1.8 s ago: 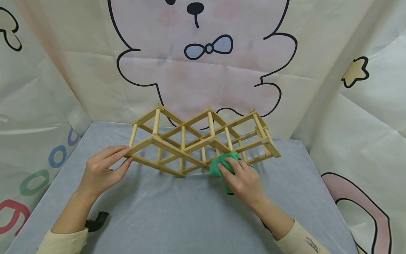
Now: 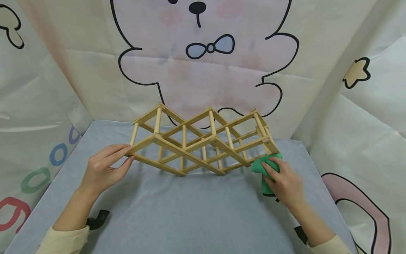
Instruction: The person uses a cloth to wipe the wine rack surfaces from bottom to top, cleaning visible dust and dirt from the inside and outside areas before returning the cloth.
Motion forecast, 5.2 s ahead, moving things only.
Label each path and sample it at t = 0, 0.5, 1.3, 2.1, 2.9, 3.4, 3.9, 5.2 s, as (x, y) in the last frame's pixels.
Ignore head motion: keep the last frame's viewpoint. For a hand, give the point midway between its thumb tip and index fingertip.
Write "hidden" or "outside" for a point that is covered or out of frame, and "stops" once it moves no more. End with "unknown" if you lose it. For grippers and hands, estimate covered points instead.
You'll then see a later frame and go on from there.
green cleaning cloth: (267, 169) (274, 163) (260, 156) (245, 163) (222, 155) (211, 152) (196, 160) (165, 150)
right hand: (265, 169) (274, 163) (260, 155) (243, 163) (221, 156) (208, 155) (194, 162) (161, 152)

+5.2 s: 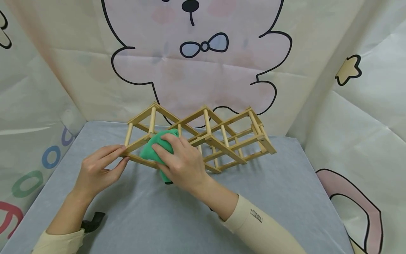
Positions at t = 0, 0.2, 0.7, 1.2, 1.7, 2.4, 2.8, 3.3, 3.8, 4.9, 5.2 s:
green cleaning cloth: (160, 150) (166, 152) (179, 163) (193, 154) (204, 152) (224, 165) (238, 159) (258, 149) (270, 160) (293, 135) (281, 126)
right hand: (156, 152) (162, 155) (176, 166) (190, 156) (202, 155) (224, 166) (237, 158) (261, 148) (271, 158) (294, 134) (281, 125)

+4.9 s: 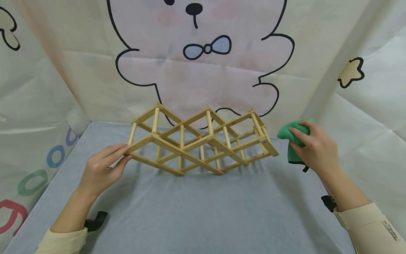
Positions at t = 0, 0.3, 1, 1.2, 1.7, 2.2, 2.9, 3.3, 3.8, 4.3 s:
green cleaning cloth: (294, 137) (283, 128) (268, 120) (269, 123) (270, 125) (271, 114) (244, 94) (225, 109) (223, 116) (225, 121)
right hand: (296, 136) (283, 127) (266, 122) (268, 125) (271, 126) (271, 115) (244, 92) (224, 109) (221, 118) (225, 123)

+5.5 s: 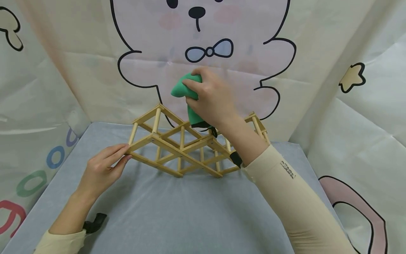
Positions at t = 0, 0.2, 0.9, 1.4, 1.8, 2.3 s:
green cleaning cloth: (190, 93) (182, 98) (175, 114) (178, 121) (175, 113) (195, 89)
right hand: (188, 88) (180, 94) (172, 114) (178, 119) (170, 113) (189, 84)

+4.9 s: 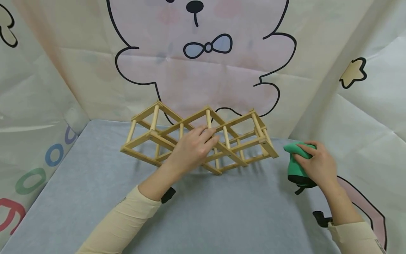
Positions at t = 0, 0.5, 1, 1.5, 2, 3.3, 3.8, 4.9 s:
green cleaning cloth: (299, 162) (305, 164) (303, 166) (301, 167) (300, 168) (291, 180) (272, 191) (271, 172)
left hand: (219, 138) (205, 138) (193, 135) (191, 134) (192, 138) stops
right hand: (302, 151) (306, 153) (305, 156) (303, 158) (302, 161) (291, 176) (271, 190) (271, 166)

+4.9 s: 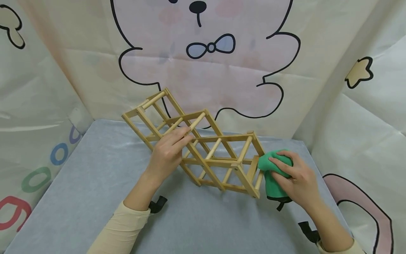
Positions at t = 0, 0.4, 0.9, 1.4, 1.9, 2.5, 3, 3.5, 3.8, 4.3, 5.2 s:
green cleaning cloth: (275, 173) (270, 158) (267, 151) (261, 159) (260, 171) (270, 193) (277, 184) (283, 174) (288, 170) (295, 167) (295, 168)
wooden lattice wine rack: (199, 145) (198, 146) (198, 145) (198, 145) (198, 145) (198, 146) (198, 146) (199, 146) (200, 146) (203, 142) (200, 137)
left hand: (192, 138) (191, 138) (192, 138) (191, 138) (192, 138) (192, 138) (192, 139) (193, 139) (192, 137) (198, 129) (202, 129)
right hand: (274, 166) (268, 148) (267, 143) (258, 154) (257, 172) (267, 195) (276, 183) (283, 169) (288, 163) (297, 159) (297, 159)

